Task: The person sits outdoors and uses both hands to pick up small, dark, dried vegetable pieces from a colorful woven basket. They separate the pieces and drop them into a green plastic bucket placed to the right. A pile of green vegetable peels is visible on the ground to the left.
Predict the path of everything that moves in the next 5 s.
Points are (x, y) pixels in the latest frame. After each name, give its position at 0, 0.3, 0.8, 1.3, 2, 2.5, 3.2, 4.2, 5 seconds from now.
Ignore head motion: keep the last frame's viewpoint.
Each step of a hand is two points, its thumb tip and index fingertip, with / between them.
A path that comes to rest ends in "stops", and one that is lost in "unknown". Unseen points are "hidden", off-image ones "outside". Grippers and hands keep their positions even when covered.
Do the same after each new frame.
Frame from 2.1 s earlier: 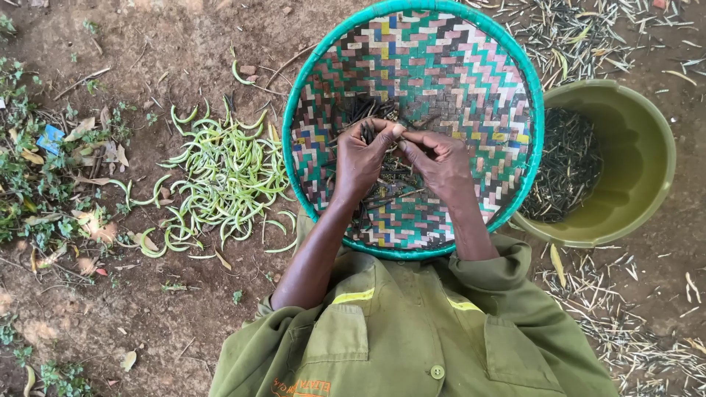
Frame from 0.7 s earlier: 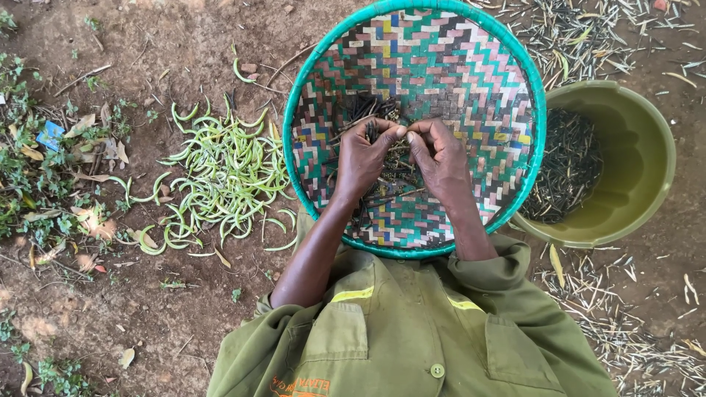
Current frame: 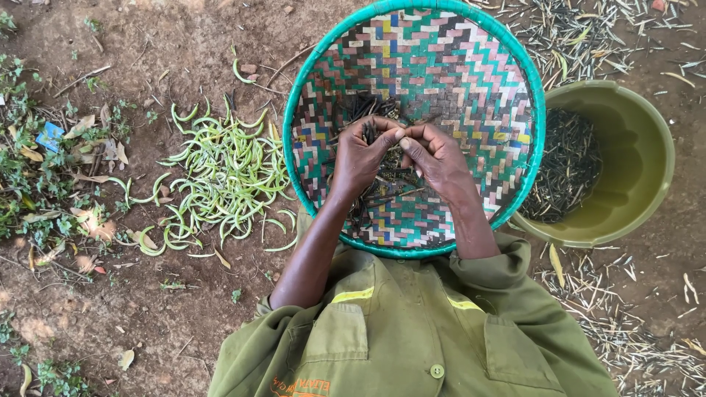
bunch of dark dried pods: (370, 132) (368, 133) (368, 136) (351, 124) (362, 134) (361, 134) (363, 128) (371, 136) (367, 135)
dried bean pod: (402, 136) (401, 136) (403, 138) (539, 56) hidden hidden hidden hidden hidden
dried bean pod: hidden hidden hidden hidden hidden (375, 152) (397, 135) (406, 138) (399, 137)
left hand: (401, 127)/(399, 126) (403, 131)/(397, 126) (405, 134)/(402, 131) (374, 115)/(381, 118) (351, 103)/(373, 111) (342, 105)/(364, 117) (396, 120)/(396, 110) (405, 129)/(404, 121) (399, 126)/(399, 121)
right hand: (403, 140)/(399, 136) (403, 140)/(397, 139) (404, 141)/(397, 142) (543, 55)/(538, 60) (402, 147)/(410, 145) (387, 165)/(384, 161) (404, 145)/(394, 143) (405, 143)/(399, 138) (399, 147)/(399, 136)

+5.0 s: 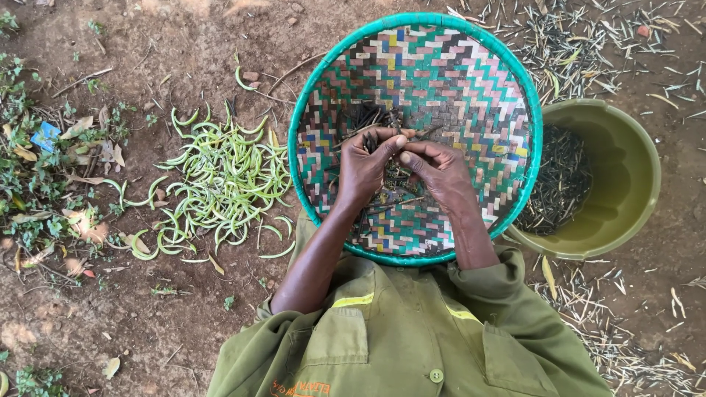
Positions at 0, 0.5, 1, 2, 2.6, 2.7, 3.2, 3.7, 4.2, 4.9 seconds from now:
bunch of dark dried pods: (371, 143) (371, 142) (372, 143) (384, 151) (391, 155) (385, 150) (377, 140) (378, 141) (376, 139) (372, 138)
dried bean pod: (402, 147) (405, 141) (407, 144) (416, 143) (414, 142) (413, 144) (408, 143) (411, 140) (411, 139) (404, 138)
left hand: (402, 135)/(402, 130) (407, 137)/(406, 138) (405, 138)/(406, 138) (413, 146)/(416, 142) (409, 145)/(414, 147) (407, 139)/(409, 138) (408, 131)/(409, 135) (406, 131)/(412, 133) (407, 133)/(407, 136) (394, 134)/(397, 138)
right hand: (401, 155)/(401, 145) (409, 152)/(404, 146) (409, 153)/(407, 146) (422, 141)/(418, 141) (417, 142)/(419, 138) (415, 145)/(417, 141) (408, 148)/(405, 144) (414, 146)/(411, 145) (416, 142)/(412, 143) (411, 135)/(408, 141)

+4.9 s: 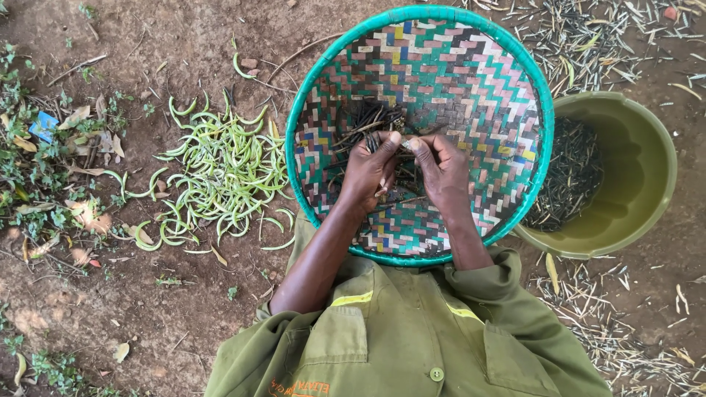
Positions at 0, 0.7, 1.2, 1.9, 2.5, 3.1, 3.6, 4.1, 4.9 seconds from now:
bunch of dark dried pods: (372, 142) (376, 147) (371, 148) (384, 156) (376, 144) (374, 140) (376, 146) (380, 149) (376, 145)
left hand: (395, 138)/(398, 142) (399, 141)/(401, 136) (395, 141)/(396, 137) (407, 148)/(412, 153) (407, 142)/(405, 143) (394, 135)/(403, 135) (405, 136)/(402, 140) (410, 140)/(407, 147) (405, 134)/(402, 141)
right hand: (413, 141)/(410, 146) (419, 138)/(418, 144) (426, 141)/(435, 128) (417, 148)/(417, 145) (414, 152)/(409, 153) (417, 151)/(416, 154) (414, 155)/(410, 149) (417, 152)/(407, 155) (413, 158)/(411, 145)

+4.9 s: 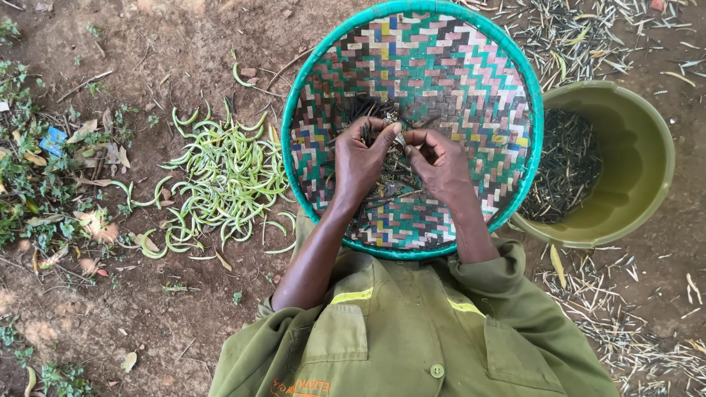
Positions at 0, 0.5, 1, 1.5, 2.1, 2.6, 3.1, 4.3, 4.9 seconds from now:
bunch of dark dried pods: (368, 133) (355, 130) (342, 124) (364, 127) (368, 130) (374, 141) stops
dried bean pod: (402, 139) (394, 134) (405, 127) (399, 141) (405, 125) (530, 101) hidden hidden hidden
left hand: (396, 121)/(394, 129) (386, 117)/(384, 124) (359, 110)/(374, 116) (396, 121)/(396, 119) (396, 125)/(396, 123) (363, 117)/(401, 116) (410, 136)/(411, 124) (399, 124)/(398, 120) (400, 126)/(404, 123)
right hand: (406, 148)/(404, 135) (401, 150)/(400, 140) (409, 144)/(410, 130) (393, 153)/(395, 141) (412, 138)/(404, 143) (580, 72)/(572, 40) (417, 120)/(418, 116) (401, 137)/(400, 129) (402, 140)/(398, 131)

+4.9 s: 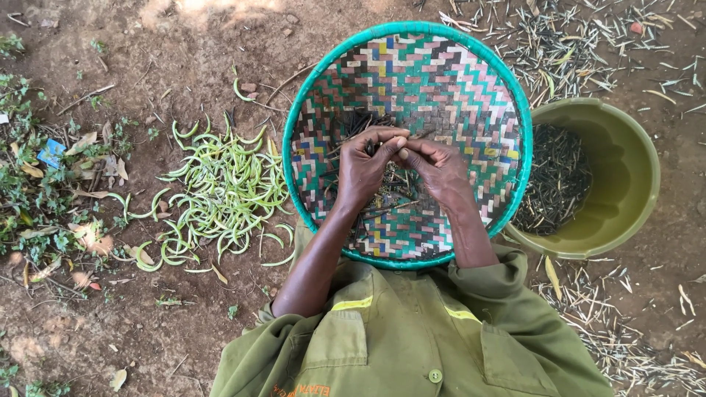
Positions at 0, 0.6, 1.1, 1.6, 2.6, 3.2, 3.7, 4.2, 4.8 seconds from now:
right hand: (400, 150)/(396, 141) (403, 148)/(399, 140) (401, 150)/(400, 144) (398, 153)/(404, 144) (405, 158)/(398, 156) (401, 154)/(399, 146) (398, 148)/(398, 140) (399, 155)/(400, 149) (403, 152)/(401, 146)

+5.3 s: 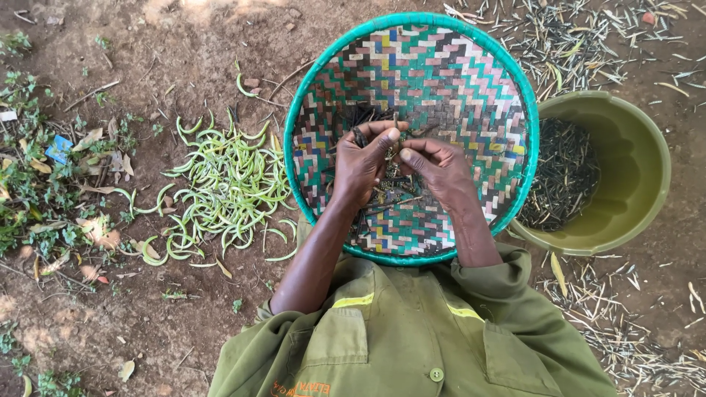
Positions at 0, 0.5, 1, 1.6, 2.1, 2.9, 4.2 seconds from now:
bunch of dark dried pods: (360, 137) (367, 146) (367, 146) (375, 147) (369, 144) (371, 143) (391, 153)
left hand: (393, 130)/(396, 126) (401, 135)/(400, 132) (401, 136)/(401, 137) (397, 137)/(399, 130) (398, 134)/(399, 135) (397, 133)/(400, 139) (404, 146)/(408, 146)
right hand: (404, 151)/(401, 146) (400, 152)/(398, 146) (406, 151)/(400, 146) (409, 141)/(405, 135) (407, 146)/(402, 140) (402, 143)/(403, 128) (413, 138)/(413, 125)

